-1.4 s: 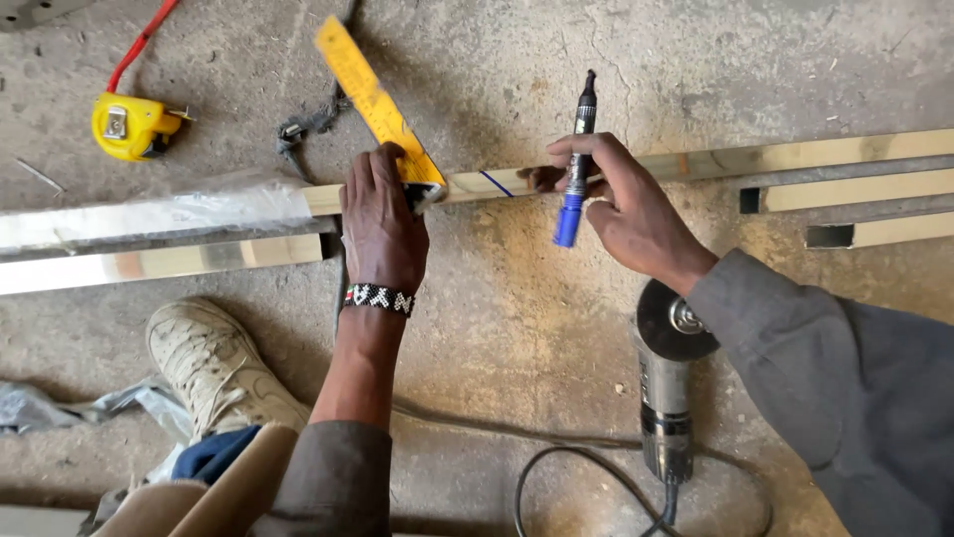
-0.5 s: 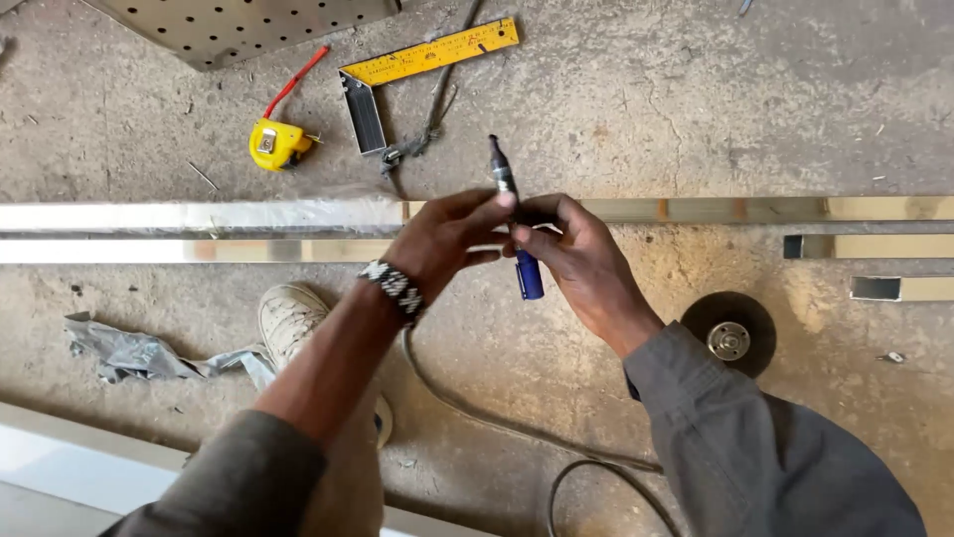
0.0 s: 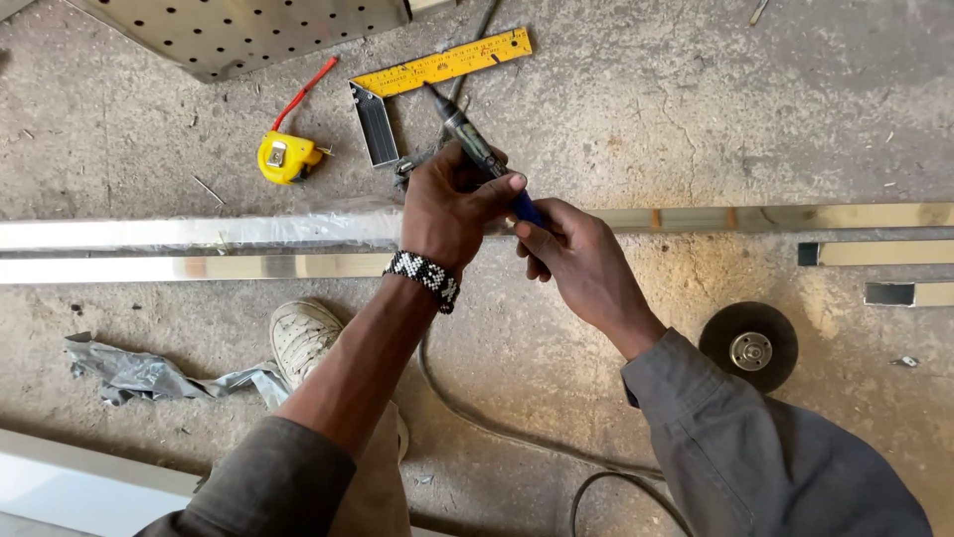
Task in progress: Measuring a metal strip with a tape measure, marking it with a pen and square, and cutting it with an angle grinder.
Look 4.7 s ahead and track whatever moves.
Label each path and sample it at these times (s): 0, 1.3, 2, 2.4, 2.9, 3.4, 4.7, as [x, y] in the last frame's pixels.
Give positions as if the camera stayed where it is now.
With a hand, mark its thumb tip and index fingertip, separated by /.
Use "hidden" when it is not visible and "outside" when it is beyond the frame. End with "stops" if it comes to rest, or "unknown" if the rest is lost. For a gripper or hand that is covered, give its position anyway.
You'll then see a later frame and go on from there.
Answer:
blue and black marker pen: [474, 145] [458, 133] [501, 172] [503, 181] [508, 190] [557, 59] [557, 59]
blue marker cap: [528, 210] [545, 215] [564, 161] [559, 167] [558, 193] [523, 76] [523, 76]
grey angle grinder: [745, 361] [745, 361] [745, 361] [745, 361] [745, 361] [745, 361] [774, 226]
left hand: [530, 178]/[506, 162] [513, 153]/[488, 147] [481, 202]/[494, 168] [461, 199]/[487, 175] [488, 190]/[481, 196] [491, 210]/[479, 165] [760, 411]/[729, 349]
right hand: [512, 222]/[511, 228] [538, 225]/[541, 213] [563, 176]/[555, 145] [549, 189]/[531, 146] [548, 215]/[535, 187] [586, 140]/[592, 122] [750, 212]/[744, 178]

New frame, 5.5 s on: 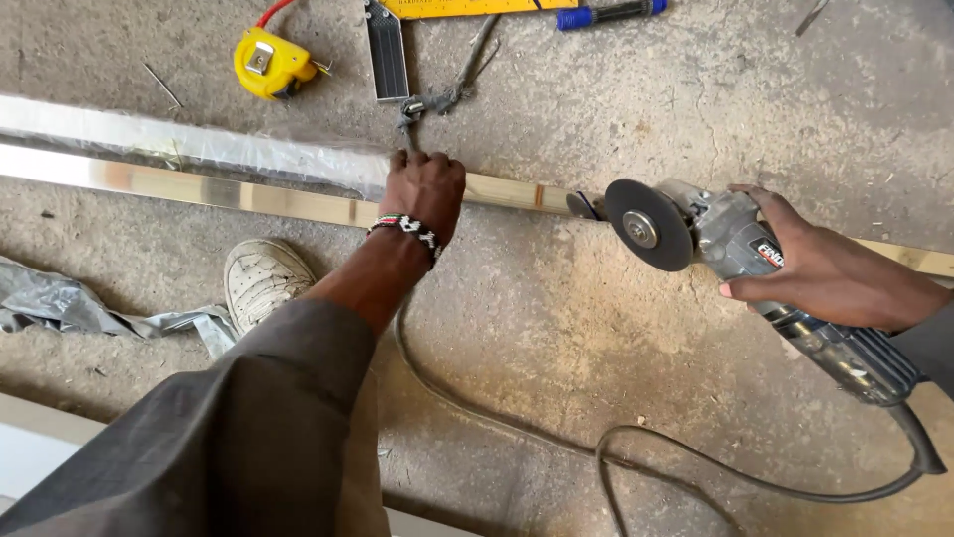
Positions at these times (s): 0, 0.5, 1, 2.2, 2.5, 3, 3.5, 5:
grey angle grinder: [775, 283] [766, 284] [761, 279] [746, 252] [745, 249] [737, 239] [728, 231] [739, 250]
right hand: [722, 288]/[734, 178] [711, 292]/[708, 187] [707, 294]/[706, 179] [694, 261]/[737, 155] [689, 258]/[719, 152] [681, 248]/[711, 141] [675, 235]/[711, 128] [686, 263]/[715, 148]

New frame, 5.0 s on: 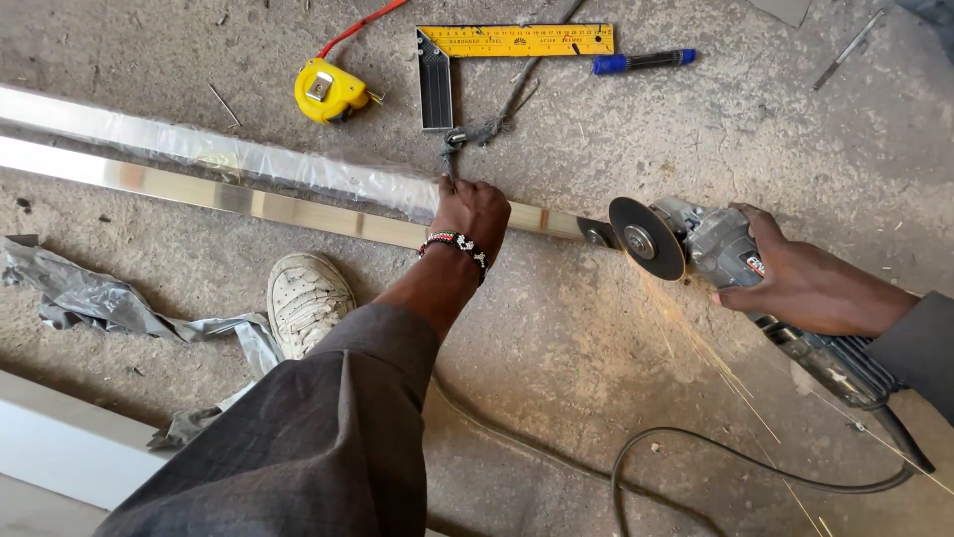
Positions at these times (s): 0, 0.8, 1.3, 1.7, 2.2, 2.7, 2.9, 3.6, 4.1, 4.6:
grey angle grinder: [765, 291] [751, 280] [806, 336] [802, 389] [753, 381] [731, 367] [732, 364] [730, 350] [728, 335] [723, 340]
left hand: [482, 219]/[484, 199] [480, 222]/[486, 201] [478, 225]/[502, 212] [495, 212]/[505, 211] [460, 217]/[472, 215] [459, 216]/[475, 212] [461, 211]/[475, 215] [463, 217]/[480, 209] stops
right hand: [716, 301]/[746, 196] [705, 286]/[740, 187] [761, 332]/[803, 244] [771, 378]/[811, 303] [725, 356]/[732, 284] [703, 341]/[718, 278] [700, 340]/[712, 276] [710, 320]/[752, 272] [698, 304]/[759, 264] [704, 313]/[762, 274]

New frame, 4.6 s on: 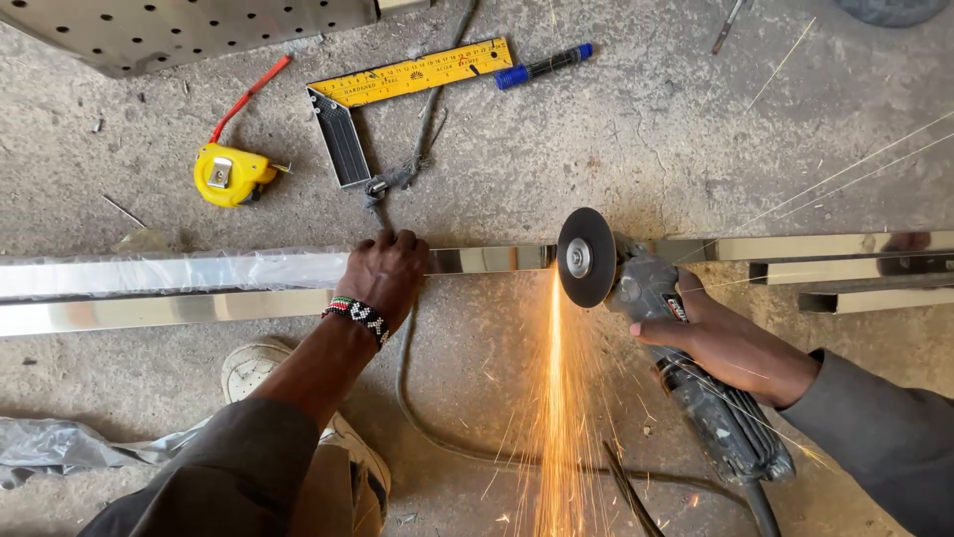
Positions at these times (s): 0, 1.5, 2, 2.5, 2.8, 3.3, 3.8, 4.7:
long shiny metal tube with plastic wrap: [493, 258] [490, 260] [494, 262] [511, 260] [521, 251] [515, 251] [514, 250] [620, 316]
grey angle grinder: [671, 346] [661, 338] [692, 367] [705, 412] [702, 413] [678, 390] [676, 387] [796, 471]
left hand: [404, 271]/[421, 252] [405, 276]/[411, 267] [403, 267]/[425, 253] [414, 271]/[422, 263] [438, 248]/[452, 245] [435, 272]/[433, 248] [420, 258]/[429, 254] [544, 343]/[548, 322]
right hand: [645, 329]/[695, 269] [628, 318]/[691, 276] [671, 353]/[703, 281] [693, 387]/[703, 315] [692, 389]/[698, 324] [675, 364]/[664, 318] [671, 361]/[661, 314] [792, 438]/[778, 393]

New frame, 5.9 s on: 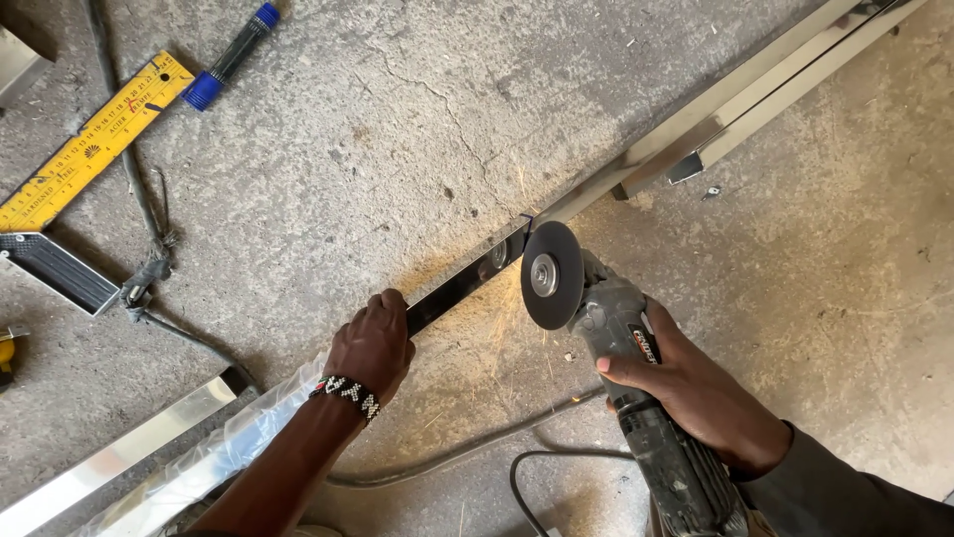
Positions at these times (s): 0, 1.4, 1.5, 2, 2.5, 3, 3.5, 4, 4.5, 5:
grey angle grinder: [629, 382] [634, 350] [635, 349] [641, 333] [632, 362] [628, 366] [633, 355] [631, 356] [631, 353] [623, 360]
right hand: [602, 353]/[626, 282] [610, 317]/[625, 249] [610, 315]/[631, 249] [613, 307]/[625, 238] [603, 332]/[626, 261] [604, 340]/[608, 272] [604, 323]/[625, 256] [598, 326]/[621, 259] [598, 326]/[613, 254] [603, 328]/[622, 261]

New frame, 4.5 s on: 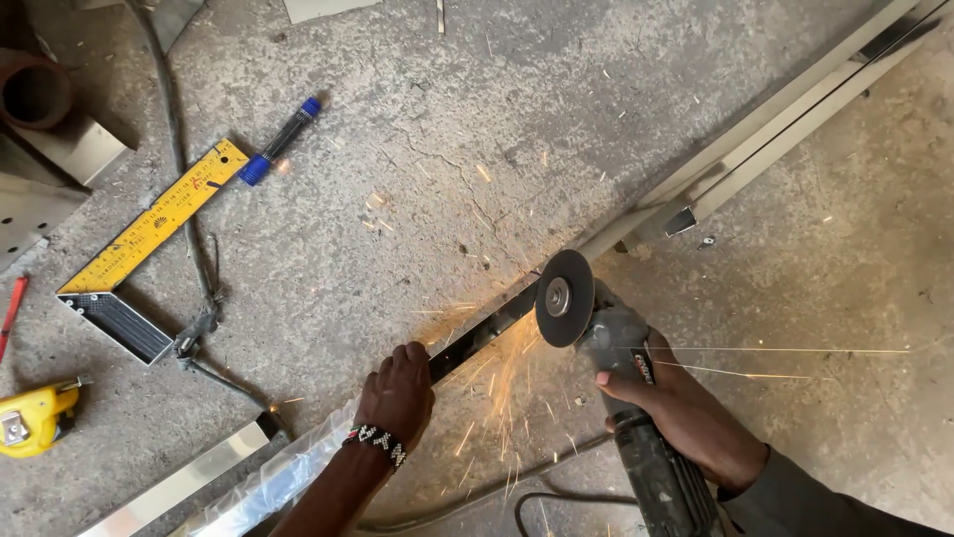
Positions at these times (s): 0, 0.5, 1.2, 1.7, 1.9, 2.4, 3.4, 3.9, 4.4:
long shiny metal tube with plastic wrap: [489, 327] [488, 326] [438, 322] [431, 327] stops
grey angle grinder: [630, 398] [625, 405] [628, 358] [615, 368] [613, 366] [600, 352] [595, 343] [605, 369] [601, 354]
left hand: [420, 385]/[418, 365] [421, 388]/[419, 368] [349, 393]/[355, 363] [349, 387]/[364, 366] [350, 392]/[365, 365] stops
right hand: [600, 374]/[612, 307] [604, 376]/[621, 313] [595, 360]/[601, 260] [581, 374]/[582, 276] [579, 368]/[587, 275] [569, 356]/[573, 259] [565, 348]/[585, 254] [573, 373]/[581, 278] [571, 364]/[584, 269]

